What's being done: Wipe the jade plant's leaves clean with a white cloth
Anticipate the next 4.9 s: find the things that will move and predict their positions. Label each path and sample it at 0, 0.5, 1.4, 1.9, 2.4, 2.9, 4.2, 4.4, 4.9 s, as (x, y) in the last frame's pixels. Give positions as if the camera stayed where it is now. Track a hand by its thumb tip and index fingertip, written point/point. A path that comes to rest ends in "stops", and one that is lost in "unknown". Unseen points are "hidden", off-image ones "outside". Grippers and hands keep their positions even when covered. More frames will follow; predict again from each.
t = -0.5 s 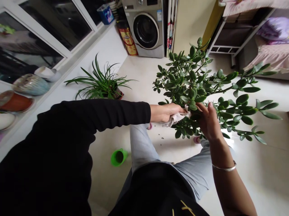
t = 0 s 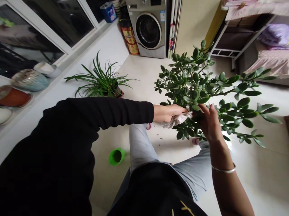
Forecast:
white cloth: (176, 116) (172, 112) (179, 115) (177, 115) (181, 113) (184, 113) (178, 109) stops
right hand: (212, 102)/(190, 102) (215, 103)/(194, 105) (213, 103)/(192, 104) (216, 102)/(196, 106) (214, 102)/(194, 105) (212, 103)/(191, 101) stops

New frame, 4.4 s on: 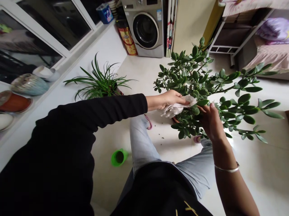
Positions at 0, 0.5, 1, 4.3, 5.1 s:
white cloth: (178, 108) (178, 109) (175, 100) (180, 103) (182, 101)
left hand: (192, 104)/(186, 105) (193, 105)/(189, 106) (187, 91)/(186, 93) (208, 93)/(210, 89) (194, 101)/(199, 100)
right hand: (211, 101)/(191, 100) (210, 102)/(192, 100) (215, 102)/(196, 104) (209, 105)/(189, 107) (211, 103)/(190, 104)

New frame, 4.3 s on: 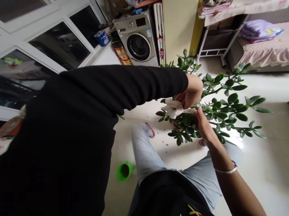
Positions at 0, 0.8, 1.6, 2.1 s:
white cloth: (175, 109) (177, 106) (178, 105) (177, 100)
left hand: (199, 96)/(200, 92) (188, 105)/(193, 103) (188, 101)/(195, 101) (181, 99)/(188, 100)

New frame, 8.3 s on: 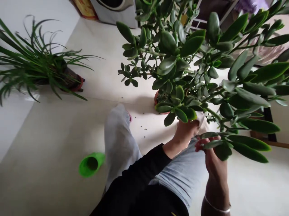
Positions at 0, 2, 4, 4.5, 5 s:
white cloth: (202, 122) (203, 114) (205, 106) (203, 112) (200, 118)
left hand: (205, 119)/(194, 121) (202, 112)/(196, 117) (208, 107)/(204, 113) unknown
right hand: (200, 137)/(199, 136) (202, 115)/(204, 117) unknown

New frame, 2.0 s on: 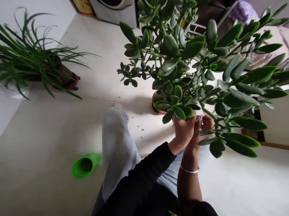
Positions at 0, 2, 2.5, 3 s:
white cloth: (199, 115) (201, 107) (198, 113) (196, 119)
left hand: (198, 113)/(192, 118) (203, 108)/(200, 114) unknown

